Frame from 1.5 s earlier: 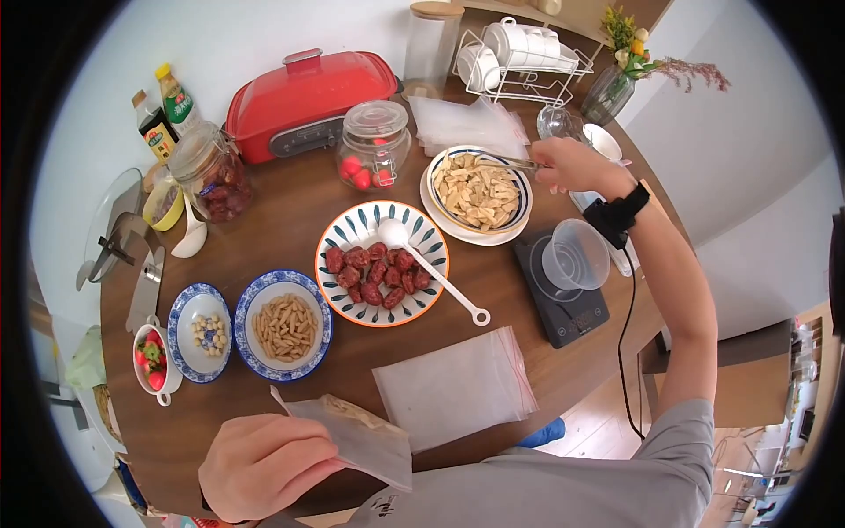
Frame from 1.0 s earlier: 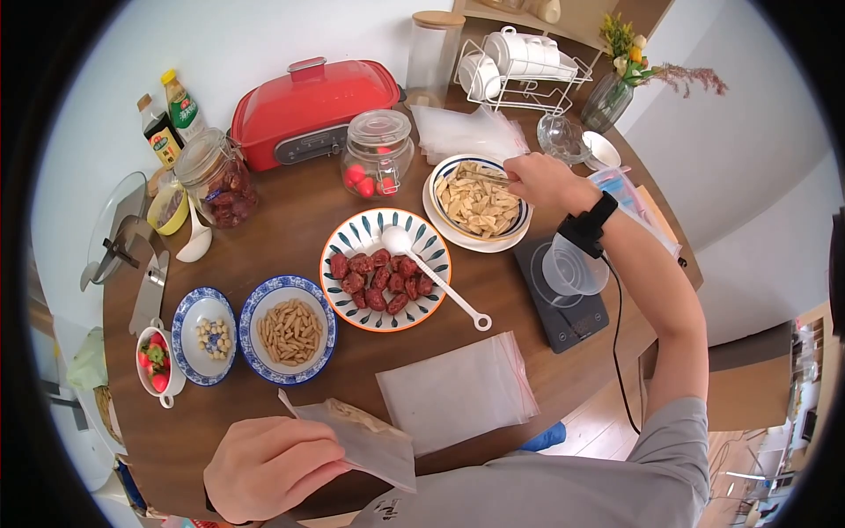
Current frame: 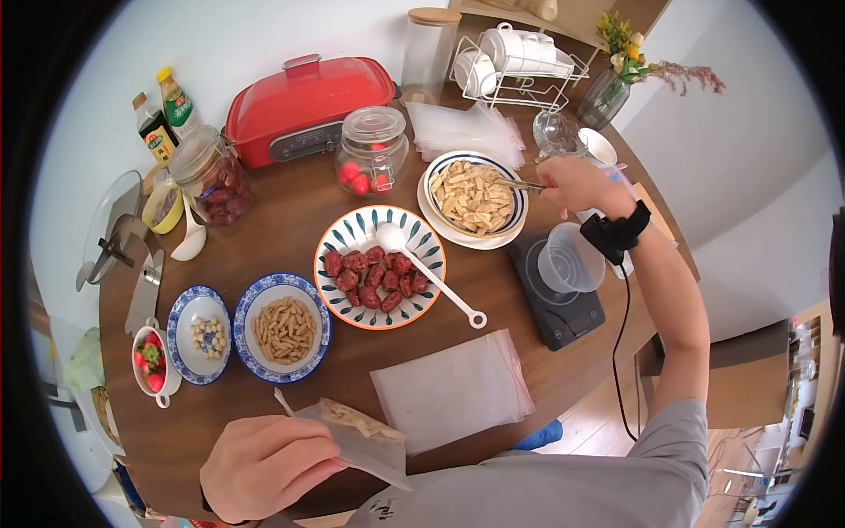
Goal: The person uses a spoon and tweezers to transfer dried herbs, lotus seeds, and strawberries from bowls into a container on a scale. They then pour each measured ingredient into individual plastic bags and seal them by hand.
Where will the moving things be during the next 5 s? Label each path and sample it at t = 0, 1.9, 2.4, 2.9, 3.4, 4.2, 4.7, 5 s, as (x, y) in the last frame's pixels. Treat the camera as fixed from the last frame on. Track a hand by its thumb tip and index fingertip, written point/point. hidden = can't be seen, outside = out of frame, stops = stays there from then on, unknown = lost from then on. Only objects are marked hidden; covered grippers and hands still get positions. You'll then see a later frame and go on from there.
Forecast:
metal tweezers: (520, 185) (507, 193) (520, 203) (529, 184) (499, 173) (482, 174) (479, 176) (512, 184)
clear zip bag: (353, 441) hidden (352, 443) (350, 442) (348, 445) (346, 448) (349, 454) (368, 469)
portion of dried herb slices: (359, 420) hidden (358, 421) (356, 420) (348, 421) (345, 426) (348, 434) (362, 451)
right hand: (551, 194)/(554, 194) (538, 202)/(543, 195) (546, 209)/(555, 203) (551, 199)/(561, 197) (526, 185)/(536, 183) (509, 178)/(511, 169) (511, 175)/(513, 168) (420, 446)/(460, 414)

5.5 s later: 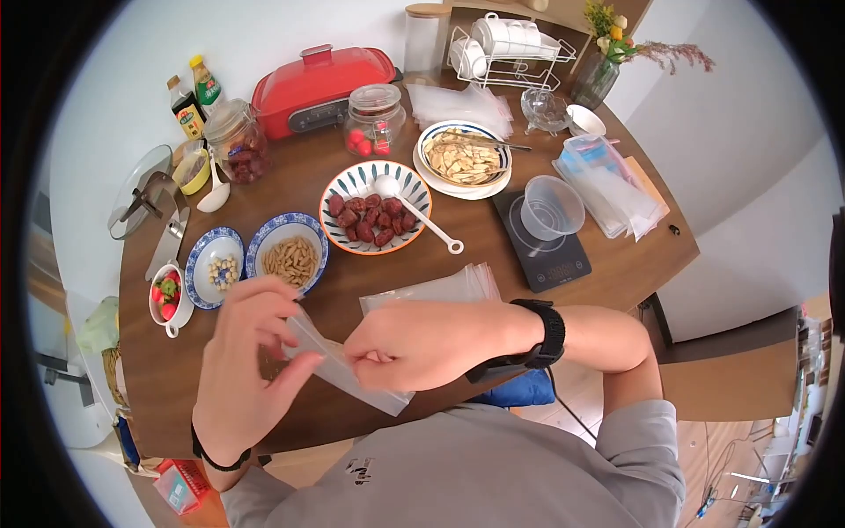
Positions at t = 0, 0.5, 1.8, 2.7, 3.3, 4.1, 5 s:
clear zip bag: (337, 363) (331, 398) (348, 390) (326, 398) (327, 396) (360, 228) (471, 181)
portion of dried herb slices: (339, 351) hidden hidden hidden (330, 406) (372, 301) (405, 229)
left hand: (316, 357)/(294, 316) (319, 382)/(324, 423) (337, 385)/(339, 412) (277, 404)/(265, 410) (326, 453)/(296, 445) (404, 388)/(353, 213) (423, 266)/(411, 169)
right hand: (368, 375)/(390, 375) (333, 414)/(333, 425) (346, 410)/(347, 420) (362, 399)/(396, 409) (399, 442)/(393, 396) (432, 200)/(428, 198) (549, 192)/(555, 178)

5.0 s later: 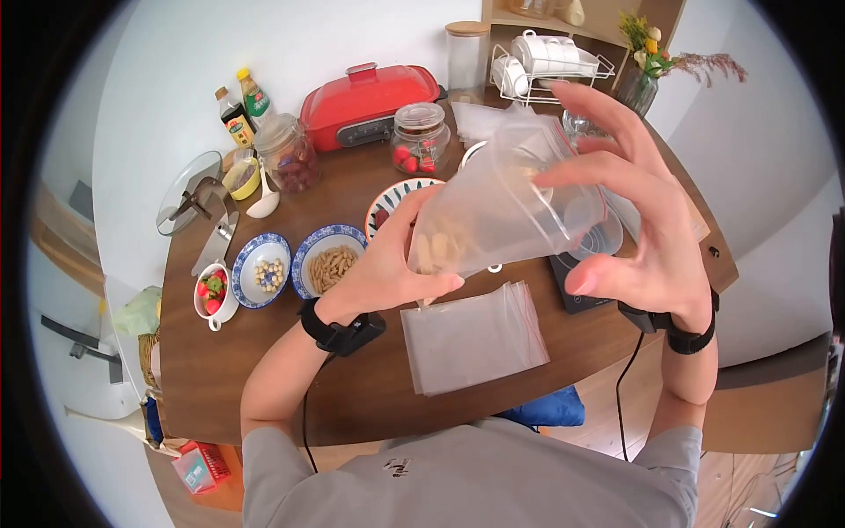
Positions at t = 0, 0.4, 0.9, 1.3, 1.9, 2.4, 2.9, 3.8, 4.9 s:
clear zip bag: (502, 205) (491, 152) (480, 153) (489, 157) (509, 150) (503, 142) (509, 131) (517, 122) (476, 248)
portion of dried herb slices: (440, 248) (443, 190) (439, 159) (467, 160) (505, 160) (506, 168) hidden hidden hidden
left hand: (458, 282)/(450, 190) (456, 220)/(453, 153) (441, 180)/(438, 133) (442, 174)/(447, 124) (453, 148)/(483, 103) (453, 126)/(505, 88) (465, 110)/(523, 81) (472, 94)/(531, 74) (384, 233)/(417, 217)
right hand: (567, 218)/(575, 204) (527, 114)/(540, 122) (593, 201)/(594, 191) (583, 322)/(589, 304) (584, 326)/(590, 308) (583, 326)/(589, 308) (582, 327)/(588, 309) (572, 330)/(578, 313) (566, 246)/(564, 251)

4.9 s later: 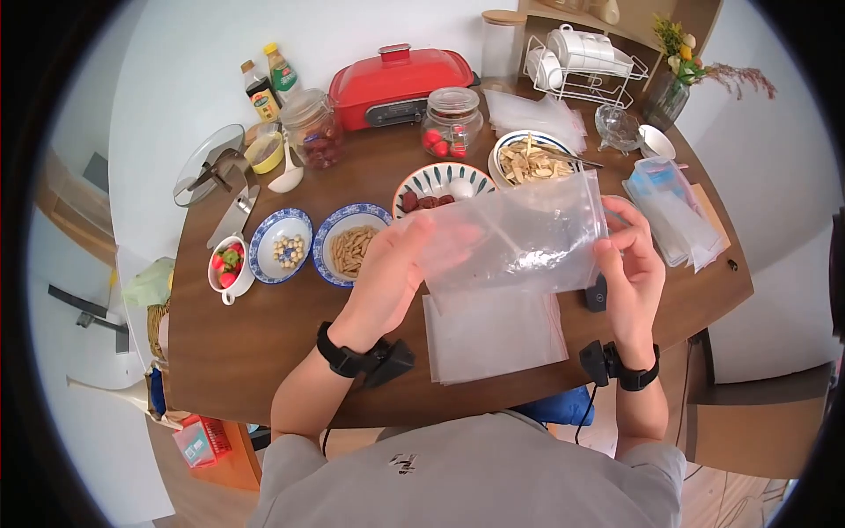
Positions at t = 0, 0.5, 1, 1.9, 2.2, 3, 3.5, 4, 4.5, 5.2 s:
clear zip bag: (512, 238) (524, 278) (530, 275) (531, 294) (481, 344) (491, 332) hidden hidden hidden hidden
stack of clear zip bags: (495, 333) (495, 333) (495, 333) (495, 333) (495, 333) (493, 336) (509, 333) (488, 340) (510, 349) (497, 336)
left hand: (420, 214)/(452, 202) (448, 247)/(469, 246) (463, 284)/(476, 281) (435, 303)/(435, 256) (420, 346)/(428, 343) (442, 328)/(449, 324) (449, 350)/(450, 338) (448, 343)/(451, 320) (442, 310)/(469, 307) (448, 341)/(459, 328)
right hand: (600, 244)/(598, 249) (600, 252)/(599, 250) (612, 248)/(615, 244) (563, 342)/(566, 342) (535, 385)/(536, 344) (543, 343)/(539, 313) (540, 339)/(589, 269) (539, 342)/(540, 323) (577, 343)/(555, 332) (553, 349)/(548, 330)

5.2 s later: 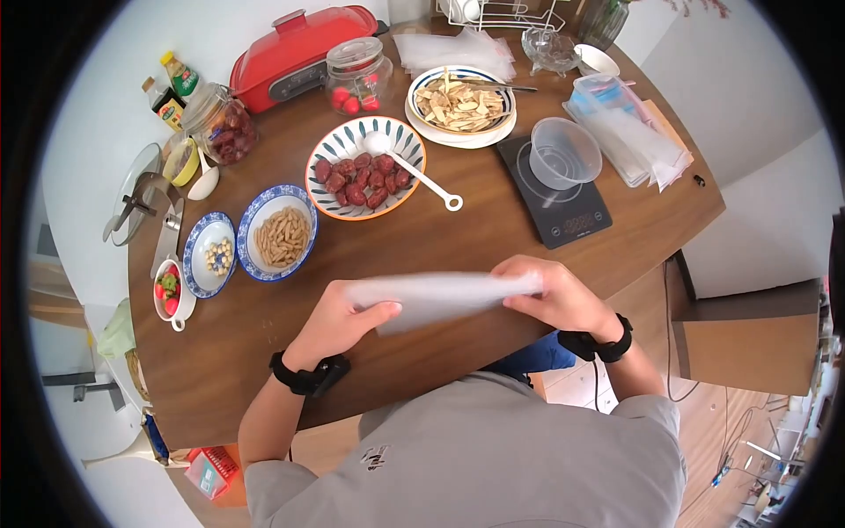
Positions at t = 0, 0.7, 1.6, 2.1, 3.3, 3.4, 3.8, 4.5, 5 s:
metal tweezers: (499, 87) (499, 87) (499, 87) (499, 87) (471, 84) (472, 81) (478, 87) (510, 80) (507, 84)
stack of clear zip bags: (445, 296) (643, 257) (646, 129) (640, 134) (607, 143) stops
left hand: (390, 314)/(400, 296) (508, 322)/(529, 326) (504, 324)/(521, 331) (505, 325)/(521, 332) (505, 324)/(522, 332) (505, 325)/(522, 332) (506, 324)/(522, 332) (506, 324)/(522, 331) (465, 352)/(482, 348)
right hand: (509, 301)/(498, 281) (700, 286)/(684, 237) (685, 135)/(697, 124) (673, 147)/(682, 154) (492, 92)/(491, 83) (499, 84)/(497, 77) (511, 89)/(506, 78) (537, 82)/(534, 76) (538, 88)/(536, 81)

